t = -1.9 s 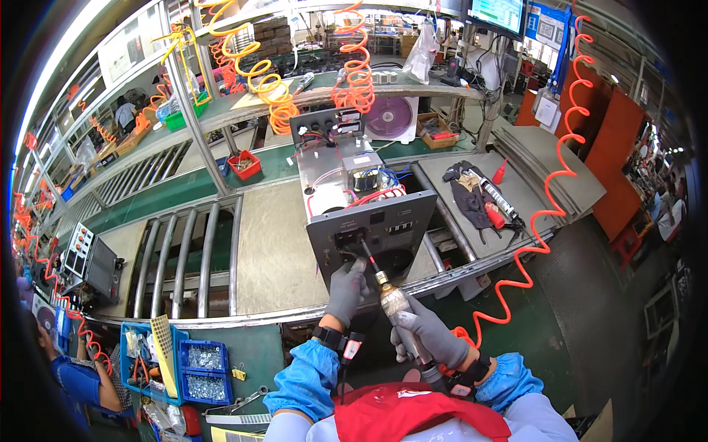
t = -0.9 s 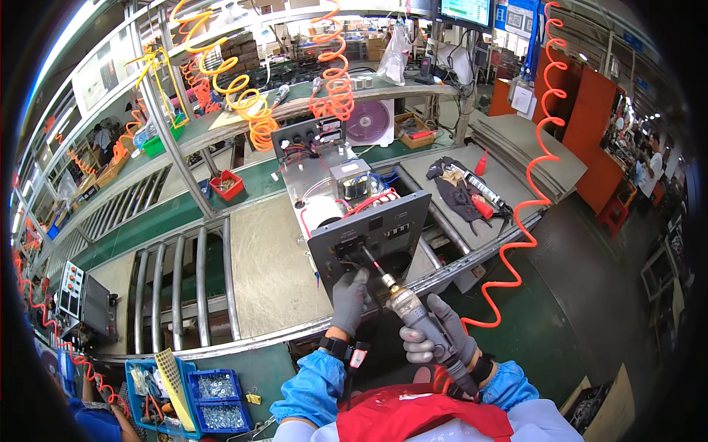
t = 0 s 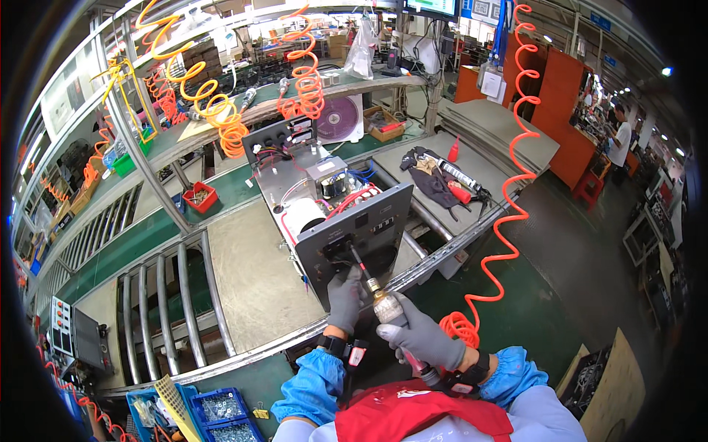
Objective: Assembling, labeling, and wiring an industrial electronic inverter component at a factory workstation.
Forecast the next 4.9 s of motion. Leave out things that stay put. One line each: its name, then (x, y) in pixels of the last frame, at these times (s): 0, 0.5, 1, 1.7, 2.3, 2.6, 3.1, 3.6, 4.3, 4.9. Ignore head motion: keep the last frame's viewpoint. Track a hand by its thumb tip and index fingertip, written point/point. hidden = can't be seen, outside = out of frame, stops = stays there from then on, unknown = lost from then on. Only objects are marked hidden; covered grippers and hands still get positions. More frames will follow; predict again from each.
pneumatic screwdriver: (394, 318) (406, 318) (394, 316) (400, 313) (405, 310) (400, 311) (397, 309) (417, 304) (408, 310) (409, 319)
right hand: (381, 329)/(389, 297) (419, 300)/(384, 309) (389, 321)/(383, 307) (407, 305)/(390, 315) (411, 294)/(394, 313) (396, 311)/(385, 306) (395, 312)/(385, 301) (422, 276)/(389, 299) (406, 292)/(392, 312) (409, 313)/(397, 323)

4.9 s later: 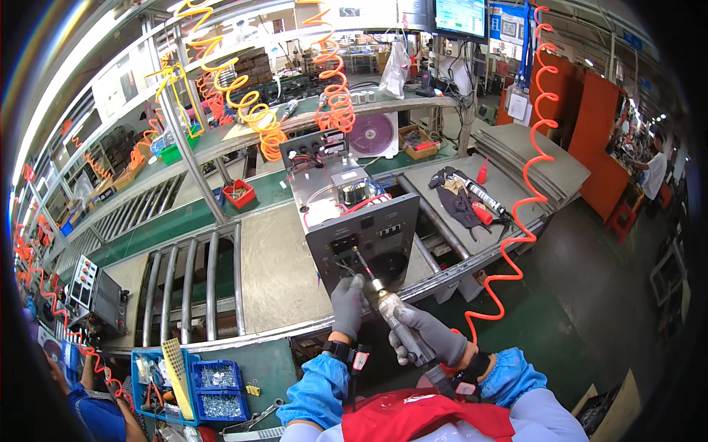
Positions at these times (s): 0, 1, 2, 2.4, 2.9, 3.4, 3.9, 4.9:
pneumatic screwdriver: (398, 317) (425, 362) (413, 406) (407, 401) (407, 401) (410, 397) (411, 395) outside
left hand: (358, 274)/(363, 284) (343, 351)/(347, 357) (319, 406)/(320, 401) (306, 406)/(313, 403) (304, 407)/(301, 400) (310, 410)/(301, 410) (319, 439)/(319, 434) unknown
right hand: (399, 311)/(387, 320) (439, 363)/(410, 366) (427, 405)/(395, 411) (423, 400)/(393, 407) (422, 399)/(394, 407) (423, 391)/(401, 402) (425, 387)/(405, 397) outside

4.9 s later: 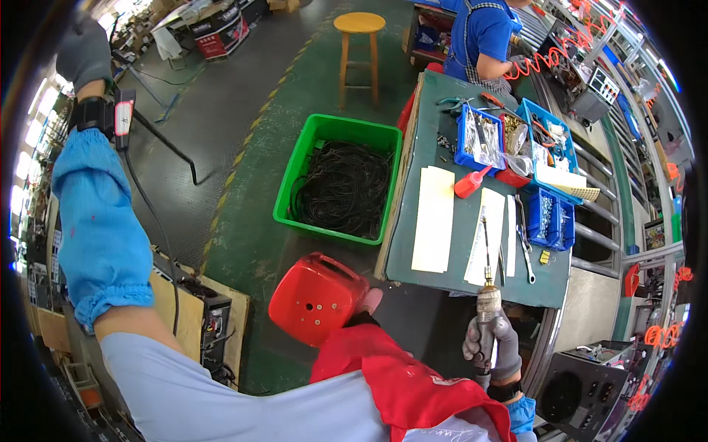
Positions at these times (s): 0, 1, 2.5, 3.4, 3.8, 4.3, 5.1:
pneumatic screwdriver: (488, 309) (444, 234) (459, 252) outside outside (532, 429) (557, 415)
black cable with terminal ends: hidden hidden (414, 194) (547, 428) (548, 426) (560, 412) (567, 399)
right hand: (500, 322)/(482, 306) (448, 237)/(433, 241) (476, 275)/(438, 241) outside outside (531, 428)/(537, 420) (561, 412)/(559, 407)

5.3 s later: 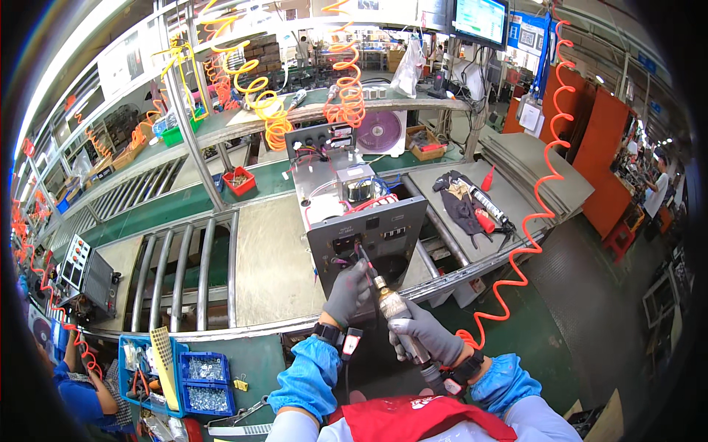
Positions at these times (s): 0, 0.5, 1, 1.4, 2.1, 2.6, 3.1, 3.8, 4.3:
pneumatic screwdriver: (397, 314) (402, 311) (405, 315) (400, 314) (399, 313) (407, 366) (406, 365) (430, 336) (425, 323)
left hand: (362, 261)/(371, 272) (375, 322)/(378, 319) (409, 356)/(410, 352) (410, 356)/(404, 354) (398, 350)/(394, 335) (325, 309)/(335, 310) (333, 311)/(342, 311) (348, 276)/(343, 263) (364, 271)/(363, 260)
right hand: (391, 325)/(387, 306) (412, 304)/(394, 317) (412, 303)/(395, 319) (402, 306)/(390, 322) (398, 314)/(389, 312) (415, 389)/(398, 362) (410, 385)/(397, 359) (438, 344)/(418, 337) (427, 332)/(410, 314)

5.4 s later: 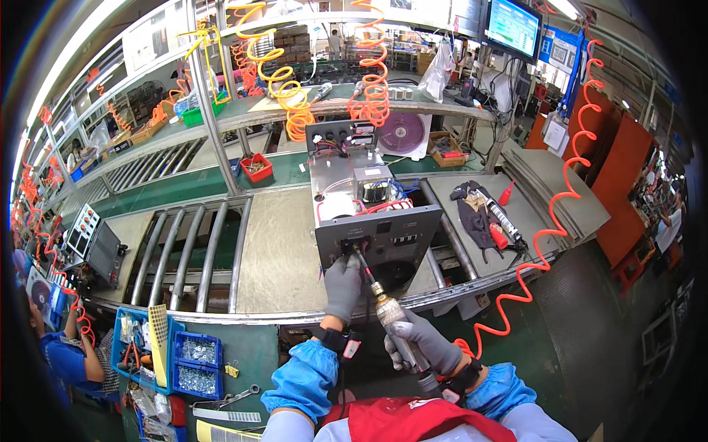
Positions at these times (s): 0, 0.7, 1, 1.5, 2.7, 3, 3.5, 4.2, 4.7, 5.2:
pneumatic screwdriver: (395, 320) (380, 319) (377, 318) (390, 347) (396, 359) (401, 362) (411, 344) (398, 330) (394, 323) (379, 319)
left hand: (354, 256)/(358, 261) (357, 254)/(358, 260) (359, 253)/(361, 259) (342, 307)/(349, 297) (335, 290)/(345, 299) (340, 292)/(347, 298) (340, 271)/(341, 261) (349, 265)/(349, 259) (352, 261)/(354, 262) (353, 257)/(353, 265)
right hand: (395, 326)/(387, 320) (382, 324)/(372, 322) (378, 324)/(370, 319) (385, 365)/(383, 339) (394, 382)/(385, 358) (405, 377)/(391, 361) (416, 354)/(399, 340) (400, 344)/(387, 323) (397, 332)/(383, 323) (385, 329)/(375, 321)

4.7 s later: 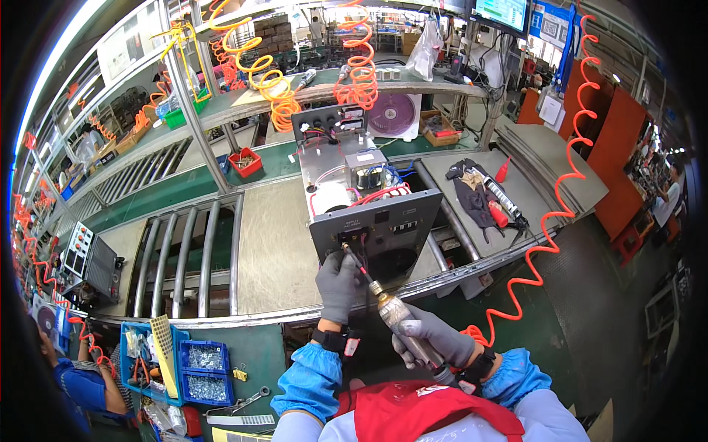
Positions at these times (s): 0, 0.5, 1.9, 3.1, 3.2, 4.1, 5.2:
pneumatic screwdriver: (399, 318) (386, 317) (383, 320) (536, 243) (532, 238) (517, 211) (517, 211)
open inverter unit with dark grey panel: (362, 199) (362, 199) (362, 199) (376, 190) (373, 191) (368, 194) (391, 205)
black cable with terminal ends: (367, 296) (363, 296) hidden (394, 249) (394, 249) (394, 249) hidden
left hand: (350, 254)/(353, 254) (351, 250)/(352, 258) (351, 250)/(352, 253) (298, 233)/(292, 231) (296, 232)/(291, 231) (293, 229)/(282, 232) (442, 257)/(418, 250)
right hand: (403, 327)/(388, 317) (391, 325)/(379, 316) (372, 343)/(377, 314) (528, 239)/(531, 237) (530, 239)/(533, 238) (510, 181)/(503, 169) (479, 191)/(463, 190)

